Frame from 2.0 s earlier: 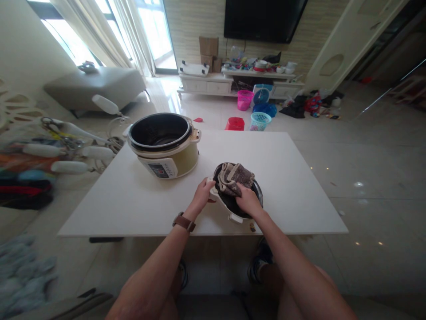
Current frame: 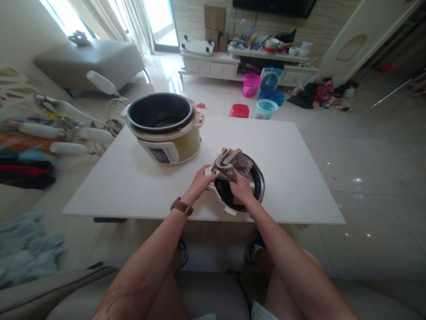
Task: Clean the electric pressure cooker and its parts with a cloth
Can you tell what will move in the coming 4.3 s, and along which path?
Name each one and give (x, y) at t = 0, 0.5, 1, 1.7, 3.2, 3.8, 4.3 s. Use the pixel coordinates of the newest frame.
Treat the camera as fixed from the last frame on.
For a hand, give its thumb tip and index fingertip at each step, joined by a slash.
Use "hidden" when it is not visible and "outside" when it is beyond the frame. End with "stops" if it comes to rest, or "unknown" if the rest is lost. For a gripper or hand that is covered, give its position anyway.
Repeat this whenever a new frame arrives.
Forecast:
brown patterned cloth: (231, 164) (241, 165) stops
right hand: (230, 178)/(227, 167) (244, 176)/(240, 171) (240, 180)/(236, 168) (235, 180)/(233, 171) (237, 179)/(238, 170) stops

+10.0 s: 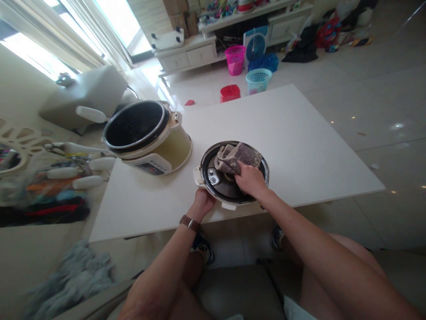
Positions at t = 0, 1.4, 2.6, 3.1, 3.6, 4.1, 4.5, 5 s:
brown patterned cloth: (237, 157) (238, 158) (237, 157) (237, 158) (235, 158) (226, 167) (231, 163) (233, 169)
left hand: (213, 179)/(218, 174) (215, 179)/(218, 172) (215, 179)/(219, 173) (214, 178)/(219, 174) (204, 172)/(204, 172) (205, 174)/(205, 171) (207, 177)/(205, 172) (209, 176)/(207, 169)
right hand: (236, 173)/(235, 167) (237, 173)/(236, 167) (237, 173)/(235, 168) (236, 173)/(235, 168) (231, 175)/(230, 168) (231, 187)/(214, 180) (240, 183)/(226, 167) (234, 172)/(231, 170)

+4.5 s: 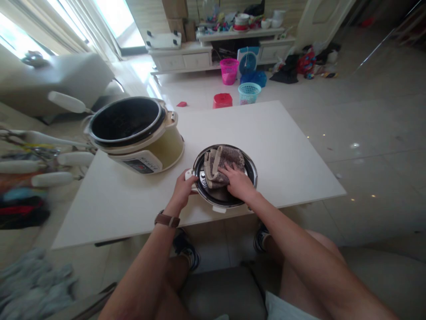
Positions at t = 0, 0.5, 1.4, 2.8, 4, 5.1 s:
brown patterned cloth: (222, 165) (225, 172) (226, 166) (223, 163) (214, 157) (240, 155)
right hand: (230, 184)/(218, 169) (225, 174)/(222, 173) (245, 174)/(233, 163) (231, 178)/(222, 170) (218, 172)/(210, 163) (251, 167)/(242, 160)

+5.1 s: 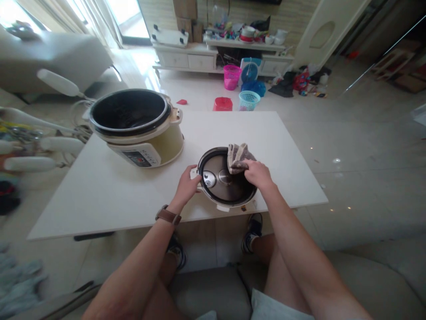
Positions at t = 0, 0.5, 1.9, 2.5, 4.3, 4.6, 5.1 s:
brown patterned cloth: (239, 157) (247, 150) (225, 163) (217, 161) (190, 151) (223, 169) (221, 177)
left hand: (202, 177)/(199, 166) (200, 176)/(198, 167) (198, 186)/(198, 173) (200, 158)/(214, 157) (195, 155)/(197, 155) (220, 179)/(225, 170) (216, 190)/(220, 181)
right hand: (248, 170)/(239, 162) (254, 158)/(250, 158) (238, 158)/(238, 157) (226, 159)/(225, 156) (246, 161)/(244, 162) stops

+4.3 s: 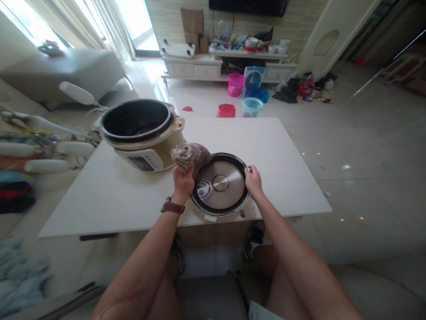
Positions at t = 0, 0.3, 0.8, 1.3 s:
brown patterned cloth: (190, 157) (222, 175) (220, 183) (226, 174)
left hand: (195, 161)/(197, 161) (219, 184)/(225, 175) (215, 196)/(219, 186) (222, 180)/(226, 178)

